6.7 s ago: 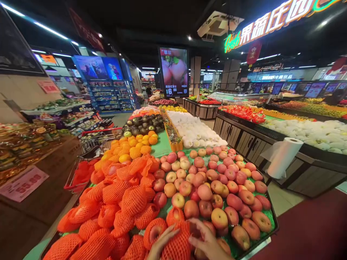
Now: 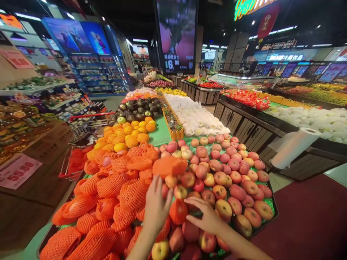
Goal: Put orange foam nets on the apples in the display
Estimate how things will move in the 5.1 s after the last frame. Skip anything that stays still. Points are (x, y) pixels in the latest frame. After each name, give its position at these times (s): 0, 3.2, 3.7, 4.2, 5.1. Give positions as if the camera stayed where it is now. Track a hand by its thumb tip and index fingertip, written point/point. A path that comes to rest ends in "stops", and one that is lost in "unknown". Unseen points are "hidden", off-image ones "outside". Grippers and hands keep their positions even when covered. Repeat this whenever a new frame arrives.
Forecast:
orange foam net: (164, 168) outside (180, 259) (191, 208) (189, 180)
red apple: hidden outside (184, 257) (191, 208) (189, 180)
left hand: (169, 190)/(163, 177) (170, 259)/(179, 242) (163, 254)/(181, 239) (180, 238)/(180, 222) (148, 170)/(149, 170)
right hand: (186, 215)/(182, 199) (194, 247)/(199, 236) unknown

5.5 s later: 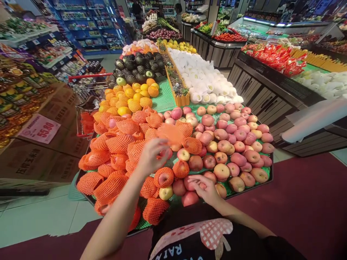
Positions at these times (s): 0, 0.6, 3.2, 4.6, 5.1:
orange foam net: (170, 135) (185, 178) (199, 203) (183, 199) (181, 202)
red apple: (190, 183) hidden (194, 200) (183, 200) (182, 202)
left hand: (166, 150)/(168, 150) (187, 193)/(183, 191) (194, 213)/(188, 191) unknown
right hand: (193, 183)/(189, 181) (188, 191)/(193, 186) (192, 205)/(191, 202) (192, 195)/(189, 189) (193, 198)/(193, 191)

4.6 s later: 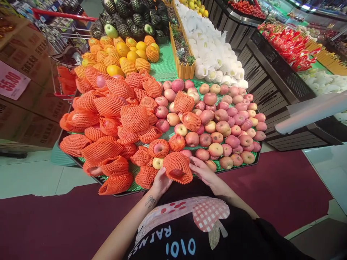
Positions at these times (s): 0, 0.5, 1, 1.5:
orange foam net: (178, 168) (176, 170) (182, 171) (189, 171)
red apple: (177, 169) (176, 170) (183, 171) (189, 171)
right hand: (188, 164)/(185, 160) (188, 167)/(188, 162) (186, 161)/(187, 160) (188, 177)/(196, 161)

